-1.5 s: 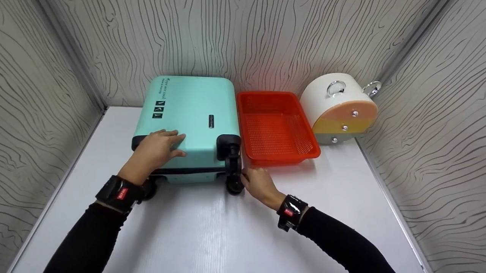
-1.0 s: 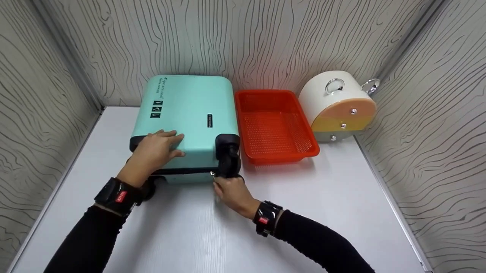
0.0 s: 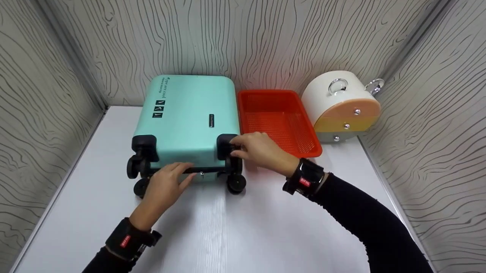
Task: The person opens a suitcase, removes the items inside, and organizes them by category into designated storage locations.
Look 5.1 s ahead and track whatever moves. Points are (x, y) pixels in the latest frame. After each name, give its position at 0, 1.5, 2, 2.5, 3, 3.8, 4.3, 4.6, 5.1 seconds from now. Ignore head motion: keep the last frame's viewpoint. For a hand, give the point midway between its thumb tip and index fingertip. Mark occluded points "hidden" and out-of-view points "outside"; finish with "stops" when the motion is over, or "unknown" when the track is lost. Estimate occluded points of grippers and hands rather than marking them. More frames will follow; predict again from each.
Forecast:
left hand: (200, 176) (183, 184) (153, 187) (135, 177) (131, 171) (127, 155) (137, 168) (135, 168) (136, 156)
right hand: (237, 157) (234, 144) (235, 143) (234, 143) (231, 144) stops

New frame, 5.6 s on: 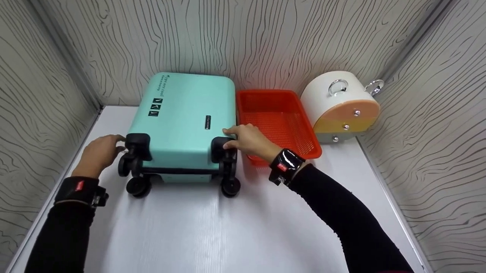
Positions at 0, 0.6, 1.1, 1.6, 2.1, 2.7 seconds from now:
mint green suitcase: (183, 128) (184, 130) (185, 130) (182, 129) (174, 122) (168, 123)
left hand: (131, 151) (196, 152) (240, 177) (238, 171) (215, 143) (152, 117)
right hand: (229, 146) (240, 145) (248, 157) (242, 165) (234, 167) (235, 164)

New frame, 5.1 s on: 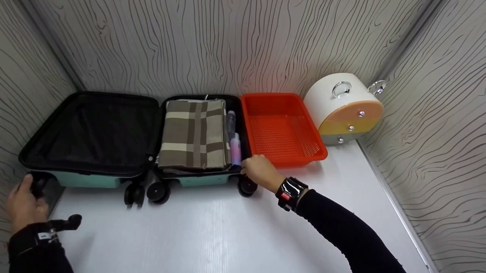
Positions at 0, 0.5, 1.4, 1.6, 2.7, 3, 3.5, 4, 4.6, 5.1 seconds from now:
brown plaid cloth: (194, 133) (194, 133) (194, 133) (194, 133) (196, 134) (196, 134) (197, 134) (200, 132) (245, 119) (284, 121)
right hand: (247, 179) (247, 180) (250, 175) (256, 169) (239, 136) (228, 142) (221, 142) (228, 129) (265, 116) (303, 116)

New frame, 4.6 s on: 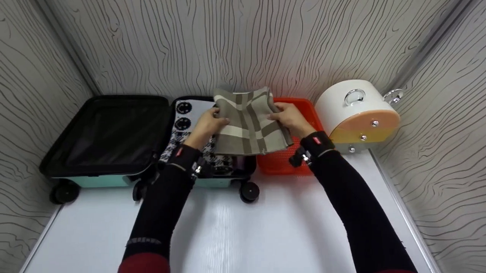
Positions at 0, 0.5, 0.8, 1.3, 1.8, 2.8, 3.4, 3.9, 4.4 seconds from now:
brown plaid cloth: (249, 123) (290, 127) (287, 138) (283, 139) stops
black and white houndstooth cloth: (186, 133) (186, 133) (186, 133) (186, 133) (186, 133) (198, 134) (199, 133) (209, 135) (228, 122)
left hand: (231, 122) (272, 126) (266, 134) (246, 132) (214, 126) (181, 142) (187, 147) (197, 140) (211, 121)
right hand: (272, 121) (312, 122) (317, 132) (298, 127) (275, 125) (232, 145) (229, 146) (238, 142) (257, 123)

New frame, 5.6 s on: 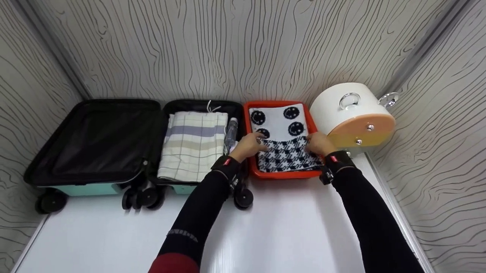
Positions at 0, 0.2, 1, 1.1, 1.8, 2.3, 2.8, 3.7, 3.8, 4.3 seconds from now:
white checked cloth with purple stripe: (194, 145) (194, 145) (194, 145) (194, 145) (180, 146) (189, 145) (185, 144) (183, 140) (185, 138) (197, 123)
left hand: (273, 148) (267, 146) (207, 134) (200, 135) (177, 150) (183, 161) (180, 156) (177, 137) (178, 133) (196, 118)
right hand: (312, 151) (309, 154) (261, 136) (253, 138) (223, 154) (223, 159) (219, 160) (224, 145) (227, 141) (242, 121)

